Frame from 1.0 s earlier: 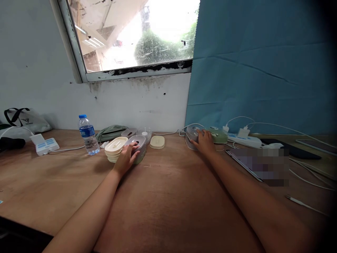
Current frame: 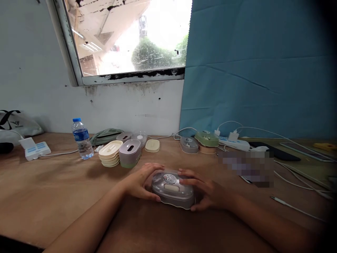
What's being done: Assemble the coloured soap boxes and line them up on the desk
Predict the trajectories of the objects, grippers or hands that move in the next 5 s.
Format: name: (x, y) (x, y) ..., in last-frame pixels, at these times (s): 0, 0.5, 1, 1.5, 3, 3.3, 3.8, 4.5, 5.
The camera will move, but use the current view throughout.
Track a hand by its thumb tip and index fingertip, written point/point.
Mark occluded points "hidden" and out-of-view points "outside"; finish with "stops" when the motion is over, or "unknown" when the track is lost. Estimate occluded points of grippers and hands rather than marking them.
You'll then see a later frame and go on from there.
clear soap box lid: (171, 181) (171, 175) (183, 166) (169, 149) (148, 161) stops
grey slotted soap box shell: (173, 190) (171, 190) (165, 188) (156, 184) (167, 203) (165, 189) (166, 185) (173, 150) (167, 146)
cream soap box tray: hidden hidden hidden hidden hidden hidden (174, 197) (168, 190) (170, 191)
left hand: (158, 202)/(165, 169) (158, 203)/(162, 164) (151, 202)/(157, 166) (145, 197)/(152, 168) (147, 214)/(163, 186) (152, 198)/(155, 172) (154, 201)/(155, 171) (153, 208)/(159, 166) (153, 207)/(162, 179)
right hand: (195, 209)/(181, 183) (182, 184)/(176, 171) (193, 160)/(188, 158) (168, 156)/(171, 149) (153, 171)/(147, 167) (159, 166)/(155, 158) (176, 198)/(162, 174) (169, 155)/(175, 144) (163, 145)/(171, 142)

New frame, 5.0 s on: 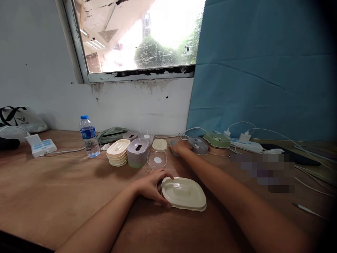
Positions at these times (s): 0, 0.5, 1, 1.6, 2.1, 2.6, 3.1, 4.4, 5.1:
cream soap box tray: (184, 194) (184, 192) (184, 194) (181, 163) (159, 142) (157, 142) (158, 141) (162, 142) (162, 142)
left hand: (167, 211)/(174, 181) (168, 206)/(173, 177) (167, 198)/(170, 180) (159, 166)/(163, 161) (153, 168)/(157, 168) (154, 171)/(160, 168) (151, 172)/(160, 170) (155, 170)/(160, 169) (155, 169)/(160, 170)
right hand: (171, 145)/(178, 142) (168, 145)/(169, 142) (224, 227)/(210, 222) (196, 181)/(191, 177) (158, 144)/(158, 142) (156, 146)/(156, 144) (157, 148)/(157, 146) (201, 155)/(199, 143) (191, 147)/(199, 141)

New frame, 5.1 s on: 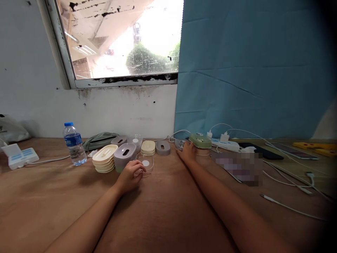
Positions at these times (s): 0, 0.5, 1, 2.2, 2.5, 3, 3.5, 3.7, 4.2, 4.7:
clear soap box lid: (180, 143) (181, 158) (176, 190) (185, 183) (181, 185) (145, 159) (144, 161) stops
grey slotted soap box shell: (180, 146) (181, 163) (176, 197) stops
left hand: (140, 173)/(145, 174) (148, 175)/(149, 169) (160, 219)/(162, 174) (163, 202)/(177, 201) (173, 212)/(184, 214) (144, 170)/(149, 169) (144, 169)/(147, 169) (144, 169)/(148, 169) (144, 170)/(148, 168) (146, 171)/(150, 167)
right hand: (177, 150)/(184, 144) (189, 170)/(190, 158) (193, 215)/(184, 191) (196, 170)/(195, 171) (193, 171)/(191, 170) (193, 176)/(193, 176) (191, 182)/(191, 182) (191, 182)/(191, 183) (191, 183)/(190, 183) (191, 213)/(179, 181)

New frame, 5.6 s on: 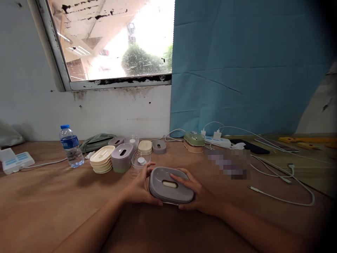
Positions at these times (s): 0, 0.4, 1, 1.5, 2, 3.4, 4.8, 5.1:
grey slotted soap box shell: (171, 186) (181, 165) (184, 169) (167, 143) (158, 143) (158, 143) (154, 142) hidden
cream soap box tray: (170, 185) (164, 185) (161, 185) (161, 184) (161, 185) (162, 185) (159, 163) (152, 138)
left hand: (160, 207)/(156, 165) (156, 203)/(154, 169) (154, 203)/(155, 176) (154, 202)/(155, 175) (154, 202)/(155, 175) (154, 201)/(156, 175) (151, 173)/(142, 160) (132, 161)/(128, 159)
right hand: (180, 208)/(170, 176) (182, 178)/(181, 164) (194, 183)/(186, 171) (168, 151)/(167, 146) (160, 148)/(160, 144) (161, 150)/(160, 145) (163, 177)/(158, 174) (156, 148)/(154, 145)

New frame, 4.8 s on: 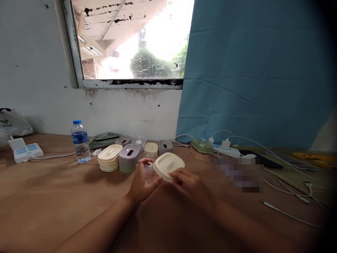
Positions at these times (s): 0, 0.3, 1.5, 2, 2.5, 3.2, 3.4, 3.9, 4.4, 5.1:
cream soap box tray: (168, 167) (161, 141) (151, 145) stops
clear soap box lid: (202, 142) (202, 142) (202, 142) (202, 142) (199, 141) (180, 186) (182, 182) (197, 160) (179, 177) (150, 160)
green slotted soap box shell: (202, 146) (202, 146) (202, 146) (202, 146) (198, 145) (181, 193) stops
left hand: (161, 177)/(152, 162) (141, 162)/(137, 160) (136, 164)/(135, 162) (137, 164)/(135, 162) (140, 166)/(138, 164) (166, 209)/(163, 174) (166, 207)/(164, 174) (160, 181)/(164, 168) (164, 188)/(175, 186) (147, 168)/(154, 163)
right hand: (173, 181)/(167, 178) (165, 151)/(163, 148) (155, 151)/(154, 148) (163, 144)/(161, 139) (195, 144)/(203, 138) (191, 210)/(181, 181) (191, 200)/(184, 177) (200, 169)/(204, 166) (200, 168)/(192, 170) (194, 205)/(183, 181)

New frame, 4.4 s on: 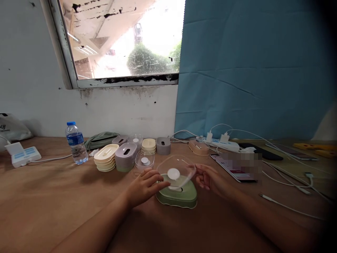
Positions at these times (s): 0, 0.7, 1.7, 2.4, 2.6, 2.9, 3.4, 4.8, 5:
clear soap box lid: (175, 174) (147, 158) stops
green slotted soap box shell: (176, 192) (176, 190) (176, 189) (187, 164) (194, 158) (196, 156) (200, 156) hidden hidden
cream soap box tray: (175, 189) (175, 188) (175, 188) (172, 190) (172, 191) (175, 192) (158, 131) (156, 139) (156, 139)
left hand: (159, 186)/(171, 183) (144, 166)/(151, 160) (167, 209)/(164, 167) (162, 210)/(162, 174) (158, 209)/(168, 193) (158, 203)/(168, 204) (157, 137)/(156, 135) (152, 144)/(155, 140) (153, 145)/(156, 140)
right hand: (196, 164)/(188, 167) (190, 201)/(179, 178) (189, 208)/(175, 188) (193, 176)/(186, 168) (200, 163)/(191, 163) (202, 161)/(193, 164) (205, 162)/(195, 165) unknown

